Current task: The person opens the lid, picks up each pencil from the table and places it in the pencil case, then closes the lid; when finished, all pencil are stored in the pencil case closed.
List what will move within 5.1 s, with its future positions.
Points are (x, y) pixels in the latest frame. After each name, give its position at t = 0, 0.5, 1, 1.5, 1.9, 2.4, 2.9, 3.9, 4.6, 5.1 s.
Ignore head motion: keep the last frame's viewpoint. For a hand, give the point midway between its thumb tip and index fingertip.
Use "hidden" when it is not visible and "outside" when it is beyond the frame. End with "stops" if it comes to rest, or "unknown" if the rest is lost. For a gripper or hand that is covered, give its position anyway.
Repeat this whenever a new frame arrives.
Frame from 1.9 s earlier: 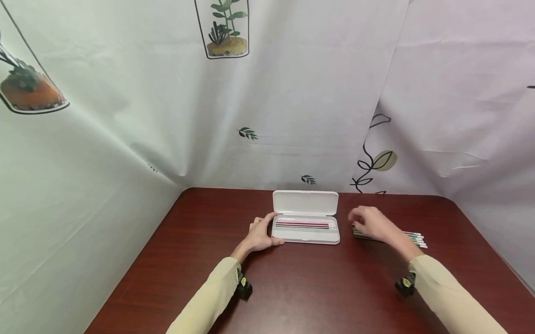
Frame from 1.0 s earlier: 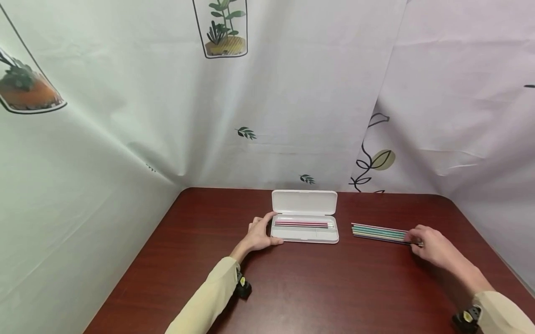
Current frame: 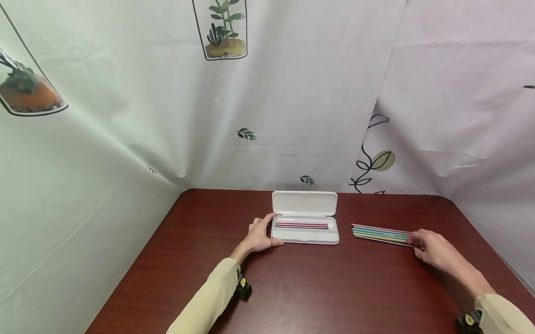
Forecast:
dark purple striped pencil: (388, 242) (389, 244) (385, 241) (363, 232) (345, 226) (325, 225) (310, 224) (304, 226) stops
right hand: (412, 251) (413, 253) (408, 251) (384, 240) (365, 233) (345, 230) (330, 229) (321, 229) (349, 227) (399, 244)

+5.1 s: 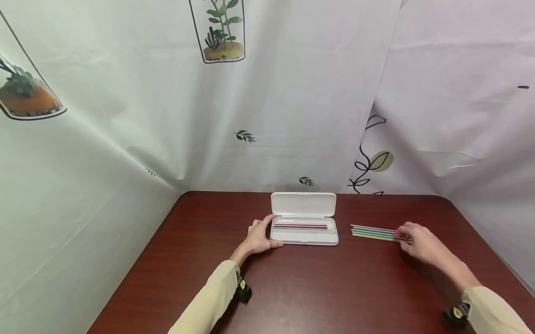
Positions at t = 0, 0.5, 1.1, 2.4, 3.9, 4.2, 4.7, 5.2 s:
yellow pencil: (386, 239) (386, 239) (387, 240) (375, 237) (320, 225) (311, 224) (304, 223) (303, 225)
right hand: (398, 245) (413, 249) (413, 250) (399, 246) (340, 229) (332, 229) (327, 228) (323, 226)

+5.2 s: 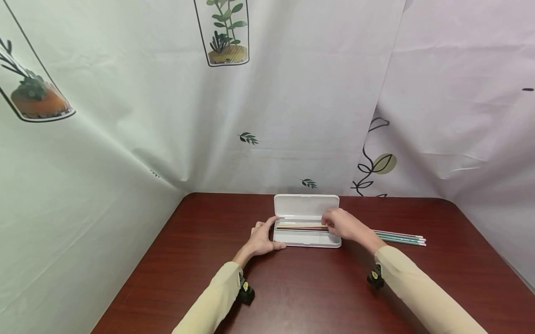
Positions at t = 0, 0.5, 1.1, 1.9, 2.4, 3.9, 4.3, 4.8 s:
light green striped pencil: (390, 240) (390, 240) (390, 240) (390, 240) (390, 240) (386, 237) (378, 233) (363, 230)
right hand: (326, 228) (327, 229) (365, 230) (413, 249) (415, 250) (413, 248) (404, 243) (387, 238)

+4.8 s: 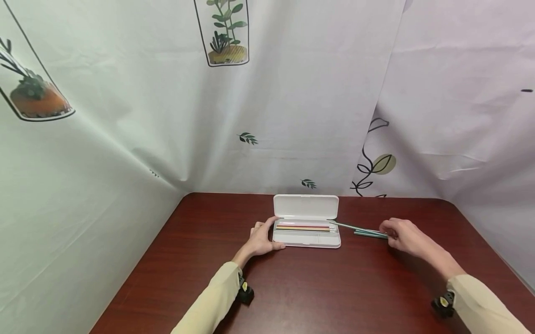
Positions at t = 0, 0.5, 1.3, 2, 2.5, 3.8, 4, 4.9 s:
light green striped pencil: (362, 230) (342, 226) (317, 224) (307, 223) stops
right hand: (386, 238) (365, 234) (340, 229) (329, 229) (325, 229) (404, 243) (409, 246) (411, 246)

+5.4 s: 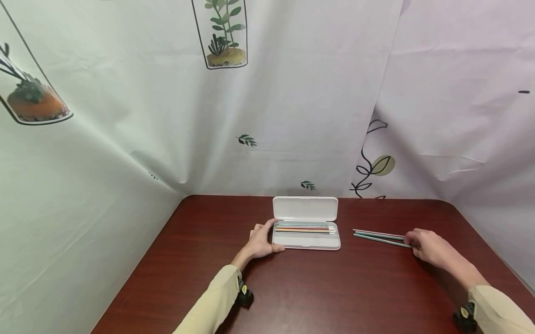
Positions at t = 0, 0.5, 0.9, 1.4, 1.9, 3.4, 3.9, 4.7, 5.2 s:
teal striped pencil: (388, 241) (388, 243) (381, 239) (363, 233) (339, 229) (305, 230) stops
right hand: (412, 251) (412, 252) (404, 247) (385, 242) (361, 236) (325, 233) (341, 228) (404, 243) (409, 246)

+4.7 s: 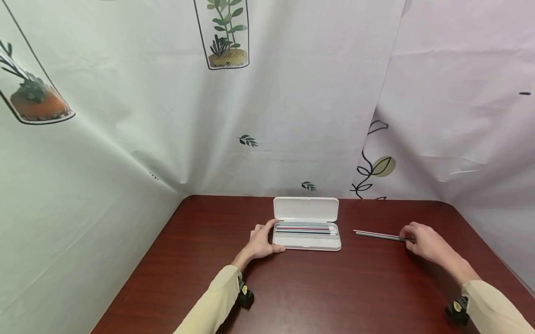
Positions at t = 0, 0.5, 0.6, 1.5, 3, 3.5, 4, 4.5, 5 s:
dark green striped pencil: (389, 238) (389, 238) (389, 238) (390, 239) (340, 229) (320, 227) (310, 226) (305, 225) (304, 227)
right hand: (404, 244) (409, 247) (409, 246) (410, 247) (362, 235) (342, 232) (332, 231) (324, 231) (321, 231)

